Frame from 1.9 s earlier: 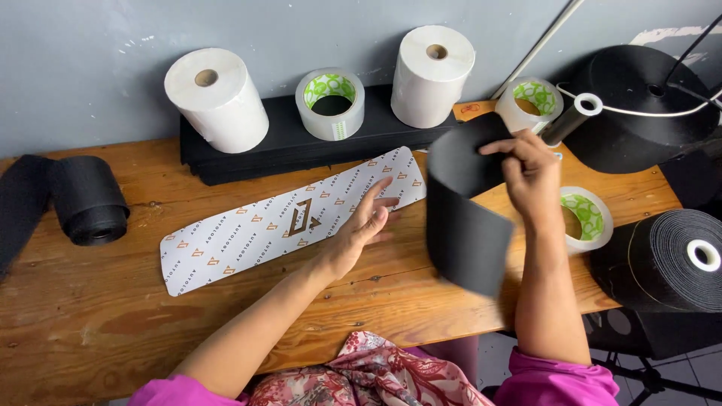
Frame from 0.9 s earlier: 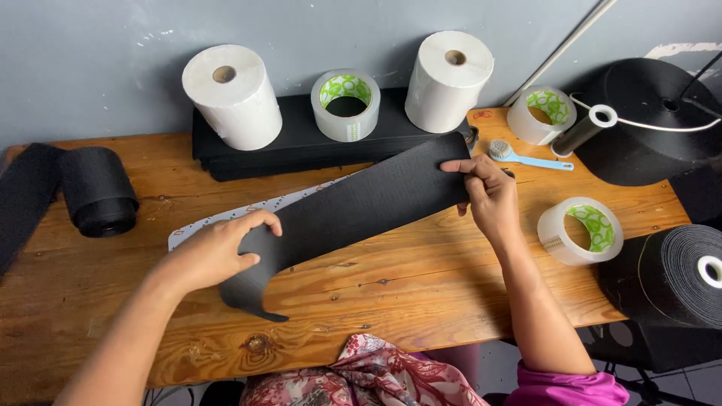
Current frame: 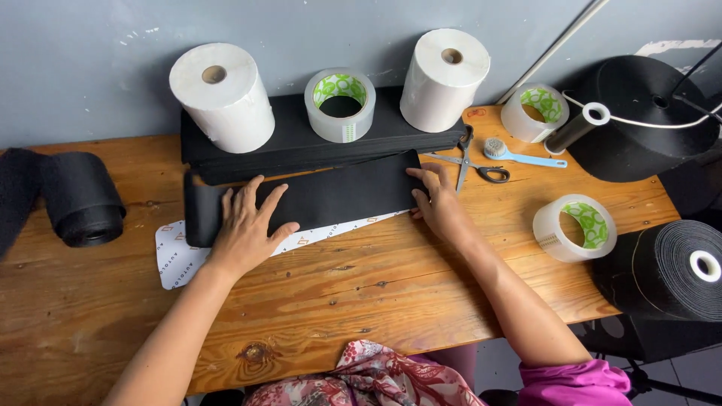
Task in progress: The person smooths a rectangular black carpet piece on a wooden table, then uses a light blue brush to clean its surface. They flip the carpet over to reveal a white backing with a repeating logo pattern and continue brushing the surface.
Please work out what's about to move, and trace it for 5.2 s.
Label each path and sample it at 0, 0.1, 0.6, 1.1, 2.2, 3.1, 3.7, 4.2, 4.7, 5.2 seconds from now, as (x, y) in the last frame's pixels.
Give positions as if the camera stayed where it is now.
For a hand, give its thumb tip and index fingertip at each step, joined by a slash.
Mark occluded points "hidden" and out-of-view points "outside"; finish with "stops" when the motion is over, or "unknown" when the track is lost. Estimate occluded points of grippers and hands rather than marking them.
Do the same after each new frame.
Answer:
black carpet strip: (307, 200) (306, 198) (330, 197) (331, 198) (331, 189) (333, 190) (331, 191) (333, 189) (336, 194) (336, 196)
light blue brush: (521, 157) (521, 157) (521, 157) (521, 157) (521, 157) (517, 156) (509, 137) (399, 194) (421, 180) (417, 179)
left hand: (298, 224)/(283, 186) (302, 232)/(289, 188) (329, 264)/(321, 195) (321, 240)/(320, 193) (346, 234)/(361, 209) (378, 222)/(394, 200) (377, 223)/(392, 198) (379, 222)/(390, 204) (374, 228)/(393, 207) (376, 231)/(395, 210)
right hand: (418, 191)/(409, 171) (418, 190)/(412, 170) (439, 192)/(438, 167) (433, 199)/(430, 175) (407, 202)/(409, 182) (524, 173)/(520, 152) (503, 147)/(513, 132) (398, 207)/(396, 188) (418, 187)/(419, 179) (417, 185)/(415, 180)

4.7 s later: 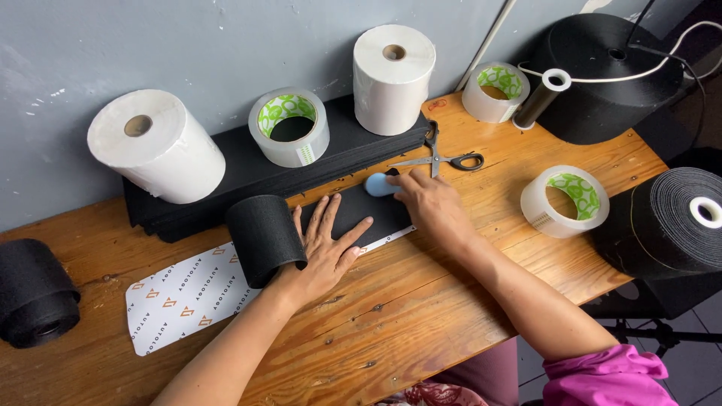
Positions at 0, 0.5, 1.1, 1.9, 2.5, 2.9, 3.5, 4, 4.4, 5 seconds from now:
light blue brush: (391, 187) (386, 187) (382, 200) (414, 210) (402, 184) (370, 202) (364, 208) (381, 186) (383, 182) (392, 189)
left hand: (356, 247)/(371, 220) (359, 251)/(374, 223) (362, 250)/(375, 221) (356, 245)/(362, 215) (359, 241)/(363, 213) (350, 236)/(356, 212) (343, 254)/(337, 214) (347, 251)/(337, 208) (351, 255)/(341, 209) (349, 256)/(334, 210)
right hand: (392, 193)/(392, 185) (390, 192)/(387, 187) (390, 201)/(392, 204) (415, 215)/(408, 204) (418, 194)/(411, 174) (373, 209)/(377, 207) (365, 217)/(371, 208) (387, 193)/(389, 190) (387, 190)/(391, 187) (399, 195)/(404, 189)

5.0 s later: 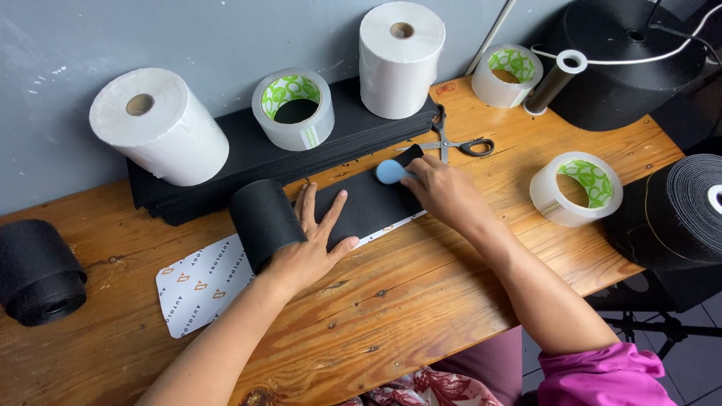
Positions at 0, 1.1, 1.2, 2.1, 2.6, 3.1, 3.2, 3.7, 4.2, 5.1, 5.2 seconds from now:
black carpet strip: (320, 208) (334, 202) (339, 219) (324, 219) (307, 229) (319, 225) (314, 234) (324, 230) (327, 222) (338, 216) (340, 222)
white logo-patterned backing card: (223, 275) (230, 268) (228, 268) (329, 255) (324, 256) (333, 253) (334, 253) (339, 253) (346, 250) (350, 244) (405, 196)
light blue brush: (398, 174) (344, 218) (350, 200) (348, 181) (333, 196) (341, 191) (324, 215) (326, 222) (341, 191) (327, 203) (311, 235)
left hand: (353, 242)/(339, 195) (367, 242)/(333, 169) (366, 241)/(331, 169) (305, 259)/(283, 212) (299, 257)/(282, 212) (290, 260)/(283, 217) (291, 260)/(279, 217) (288, 262)/(278, 220) (288, 267)/(273, 221) (280, 265)/(269, 222) (288, 265)/(272, 219)
right hand: (405, 180)/(411, 175) (355, 220)/(347, 211) (363, 206)/(356, 196) (356, 184)/(355, 174) (346, 199)/(341, 192) (350, 193)/(347, 185) (337, 218)/(330, 207) (338, 208)/(335, 196) (354, 194)/(346, 182) (323, 215)/(319, 201) (324, 226)/(318, 211)

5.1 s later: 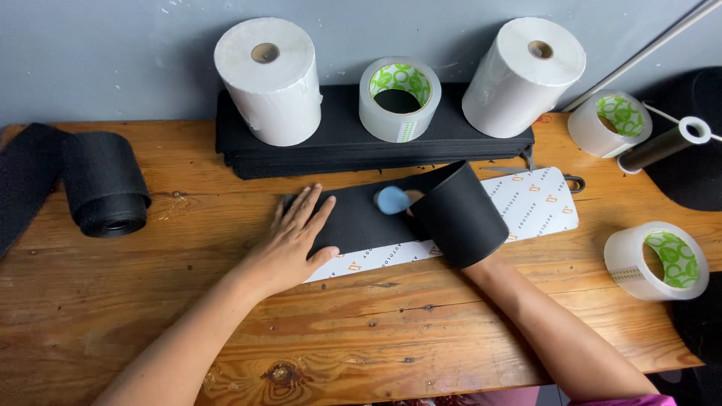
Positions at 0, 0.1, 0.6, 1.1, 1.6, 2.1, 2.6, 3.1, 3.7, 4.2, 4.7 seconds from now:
black carpet strip: (406, 218) (408, 225) (393, 217) (398, 220) (374, 227) (390, 219) (374, 230) (374, 214) (379, 230) (374, 218) (376, 216)
white logo-patterned backing card: (417, 250) (493, 219) (476, 219) (478, 215) (445, 217) (472, 234) (441, 233) (450, 232) stops
light blue brush: (398, 201) (372, 227) (360, 198) (356, 200) (332, 227) (347, 200) (319, 216) (334, 189) (329, 235) (334, 192) (331, 201)
left hand: (337, 249)/(335, 203) (346, 251)/(340, 201) (351, 250)/(326, 186) (346, 251)/(317, 185) (336, 248)/(315, 183) (330, 266)/(317, 183) (331, 267)/(307, 173) (326, 268)/(303, 172) (327, 260)/(301, 169) (326, 262)/(306, 170) (324, 264)/(305, 173)
right hand: (393, 212)/(390, 197) (388, 223)/(385, 206) (376, 195)/(378, 182) (363, 204)/(362, 190) (353, 209)/(355, 199) (353, 206)/(352, 191) (326, 228)/(321, 212) (334, 207)/(334, 189) (344, 219)/(356, 198) (342, 204)/(344, 184) (324, 215)/(323, 195)

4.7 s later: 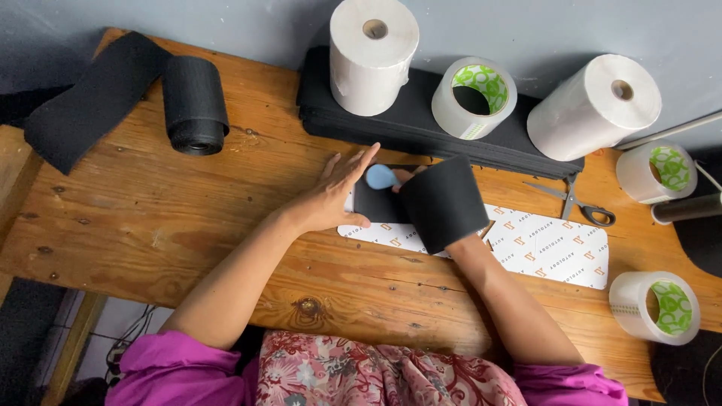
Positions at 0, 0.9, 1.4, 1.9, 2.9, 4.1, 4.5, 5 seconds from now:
black carpet strip: (426, 203) (456, 205) (458, 208) (434, 215) (414, 202) (454, 206) (439, 197) (436, 189)
white logo-patterned backing card: (492, 236) (468, 245) (466, 249) (501, 232) (480, 233) (472, 252) (427, 236) (419, 238)
light blue brush: (385, 177) (457, 182) (425, 201) (393, 215) (369, 181) (438, 186) (496, 184) (454, 208)
left hand: (369, 231)/(375, 148) (367, 222)/(380, 162) (366, 221)/(380, 170) (373, 228)/(383, 154) (369, 227)/(370, 137) (417, 221)/(415, 177) (371, 209)/(372, 178) (414, 221)/(421, 182)
right hand: (376, 189)/(378, 170) (414, 228)/(413, 212) (424, 242)/(421, 227) (389, 212)/(384, 194) (388, 205)/(391, 182) (492, 193)/(497, 176) (499, 196)/(500, 182) (463, 217)/(460, 205)

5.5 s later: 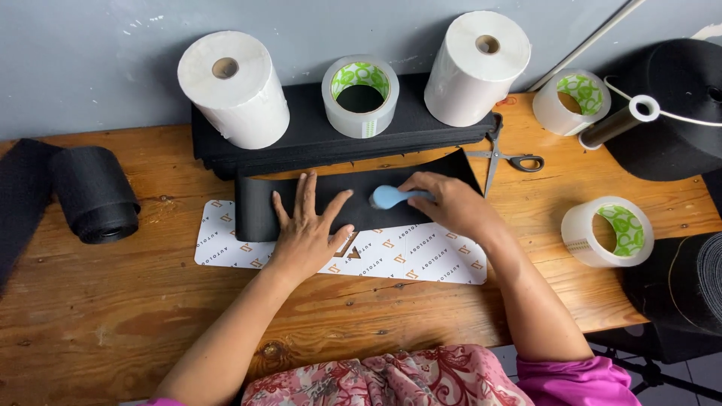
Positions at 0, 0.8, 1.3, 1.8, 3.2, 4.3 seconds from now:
black carpet strip: (355, 200) (351, 200) (357, 197) (323, 194) stops
white logo-patterned backing card: (350, 250) (348, 250) (346, 250) (267, 247) stops
light blue brush: (399, 196) (379, 208) (405, 200) (411, 189) (412, 176) (432, 171)
left hand: (350, 227)/(346, 193) (350, 228)/(351, 190) (341, 226)/(346, 197) (351, 227)/(339, 204) (353, 235)/(359, 199) (354, 234)/(360, 199)
right hand: (409, 202)/(402, 192) (389, 216)/(381, 203) (409, 204)/(404, 194) (418, 191)/(416, 182) (424, 180)/(421, 173) (441, 174)/(440, 167)

